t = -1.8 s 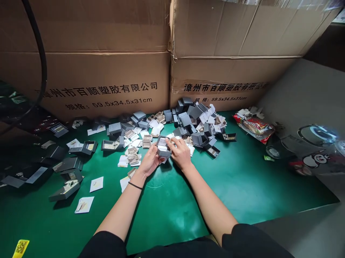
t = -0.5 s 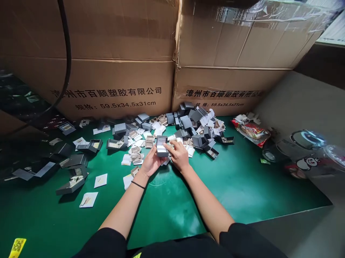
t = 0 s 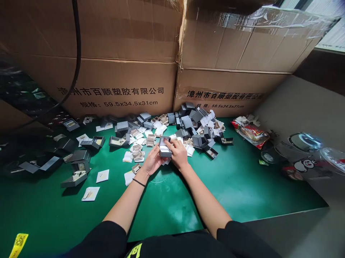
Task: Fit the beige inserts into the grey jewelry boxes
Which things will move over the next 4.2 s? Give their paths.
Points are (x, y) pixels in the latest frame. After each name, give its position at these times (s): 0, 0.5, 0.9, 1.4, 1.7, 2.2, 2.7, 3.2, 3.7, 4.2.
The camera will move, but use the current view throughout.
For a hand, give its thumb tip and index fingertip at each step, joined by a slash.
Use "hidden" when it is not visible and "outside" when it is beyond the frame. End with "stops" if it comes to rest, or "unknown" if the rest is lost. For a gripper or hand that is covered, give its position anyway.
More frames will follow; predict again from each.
grey hinged jewelry box: (165, 148) (133, 141) (141, 141) (150, 148) (152, 153) (155, 151) (153, 151) (154, 149) (153, 150) (159, 153)
beige and white insert: (151, 140) (148, 142) (158, 137) (169, 144) (168, 142) (169, 141) (166, 143) (167, 142) (164, 147) (165, 149)
left hand: (161, 147)/(163, 142) (128, 143)/(137, 138) (135, 141)/(141, 137) (144, 144)/(154, 139) (145, 146)/(155, 142) (148, 146)/(160, 143) (145, 146)/(156, 143) (146, 145)/(158, 143) (145, 145)/(156, 143) (154, 150)/(157, 149)
right hand: (171, 148)/(164, 141) (150, 140)/(150, 140) (159, 137)/(157, 137) (171, 143)/(171, 143) (168, 144)/(170, 144) (167, 145)/(172, 145) (167, 147)/(169, 147) (167, 145)/(169, 146) (169, 149)/(166, 148) (165, 150)/(162, 140)

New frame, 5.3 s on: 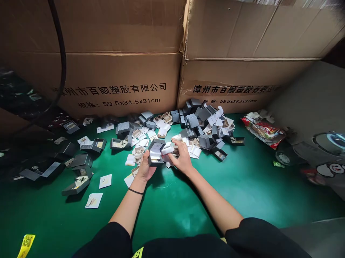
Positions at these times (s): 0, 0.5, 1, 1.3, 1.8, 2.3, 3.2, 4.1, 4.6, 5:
grey hinged jewelry box: (157, 153) (160, 155) (155, 151) (153, 145) (160, 150) (161, 151) (163, 152) (161, 150) (159, 150) (158, 149)
beige and white insert: (168, 148) (170, 148) (167, 148) (174, 143) (167, 147) (165, 154) (167, 155) (166, 153) stops
left hand: (148, 149)/(158, 145) (152, 151)/(161, 147) (145, 149)/(153, 145) (151, 149)/(151, 140) (160, 157)/(157, 143) (160, 158)/(159, 143) (161, 159)/(161, 144) (160, 156)/(159, 143) (159, 155)/(158, 142) (158, 154)/(156, 141)
right hand: (171, 153)/(171, 141) (170, 152)/(169, 143) (174, 153)/(170, 143) (176, 149)/(180, 136) (170, 154)/(170, 142) (166, 160)/(165, 150) (166, 157)/(167, 152) (166, 157)/(165, 154) (165, 159)/(162, 155) (163, 159)/(164, 152)

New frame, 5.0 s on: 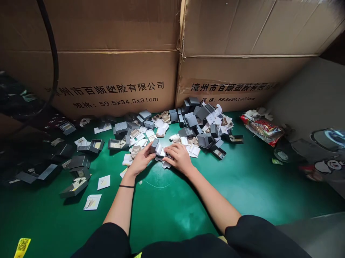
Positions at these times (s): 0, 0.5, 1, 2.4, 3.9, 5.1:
grey hinged jewelry box: (157, 149) (156, 150) (158, 151) (162, 148) (165, 149) (167, 153)
beige and white insert: (162, 153) (160, 157) (159, 158) (165, 153) hidden (167, 158)
left hand: (157, 153)/(155, 140) (152, 152)/(157, 145) (154, 151)/(157, 143) (160, 153)/(159, 143) (161, 153)/(163, 145) (161, 151)/(164, 147)
right hand: (162, 159)/(163, 152) (162, 160)/(159, 157) (159, 162)/(156, 157) (163, 154)/(165, 148) (164, 155)/(161, 155) (169, 149)/(171, 146)

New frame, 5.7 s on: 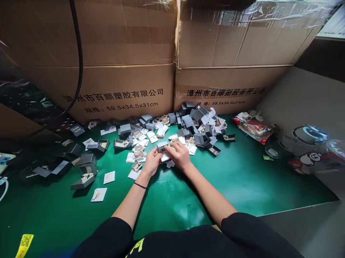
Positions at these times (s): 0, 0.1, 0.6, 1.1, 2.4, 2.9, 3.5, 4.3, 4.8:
grey hinged jewelry box: (163, 150) (163, 150) (166, 147) (172, 149) (207, 148) (189, 156) (181, 156) stops
left hand: (165, 154)/(165, 147) (165, 153)/(164, 146) (166, 154)/(163, 144) (166, 156)/(170, 148) (198, 152)/(207, 147) (183, 159)/(191, 153) (178, 161)/(181, 154) stops
right hand: (168, 149)/(164, 148) (166, 150)/(163, 148) (172, 140)/(168, 146) (165, 155)/(167, 154) (200, 149)/(198, 150) (185, 159)/(189, 160) (179, 161)/(180, 157) (181, 163)/(182, 157) (178, 165)/(178, 155)

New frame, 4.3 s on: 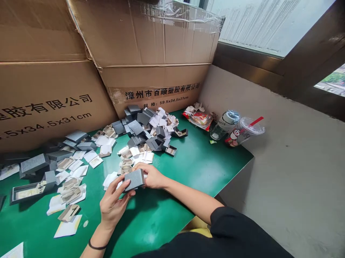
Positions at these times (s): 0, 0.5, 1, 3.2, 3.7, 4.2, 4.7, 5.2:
grey hinged jewelry box: (134, 180) (133, 179) (144, 172) (142, 114) stops
left hand: (129, 187)/(129, 180) (128, 186)/(127, 181) (138, 182)/(142, 175) (107, 202)/(116, 200) (59, 208)/(57, 211) (46, 211)/(33, 239) (58, 209)/(7, 209) (77, 214)/(63, 191)
right hand: (133, 186)/(134, 177) (127, 193)/(128, 177) (137, 172)/(143, 169) unknown

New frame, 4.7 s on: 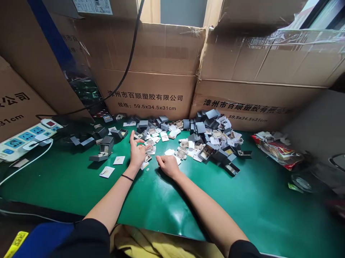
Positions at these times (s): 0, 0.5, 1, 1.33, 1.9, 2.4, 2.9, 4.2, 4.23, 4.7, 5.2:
open dark grey jewelry box: (107, 141) (107, 141) (107, 141) (107, 141) (107, 141) (107, 141) (107, 141) (118, 151) (118, 155) (125, 149) (132, 143)
left hand: (146, 146)/(135, 131) (155, 151)/(154, 136) (156, 149)/(162, 147) (149, 145)/(156, 146) (142, 144)/(147, 144) (143, 144)/(150, 148) (147, 148)/(152, 152) (107, 147)/(111, 145) (105, 151)/(110, 149) unknown
right hand: (157, 157)/(160, 167) (157, 150)/(153, 151) (152, 152)/(152, 156) (148, 152)/(147, 152) (147, 149)/(146, 155) (146, 151)/(144, 153) (149, 150)/(149, 157) (152, 170)/(149, 172) (152, 170)/(149, 172) (162, 168)/(156, 165) (142, 177)/(142, 175)

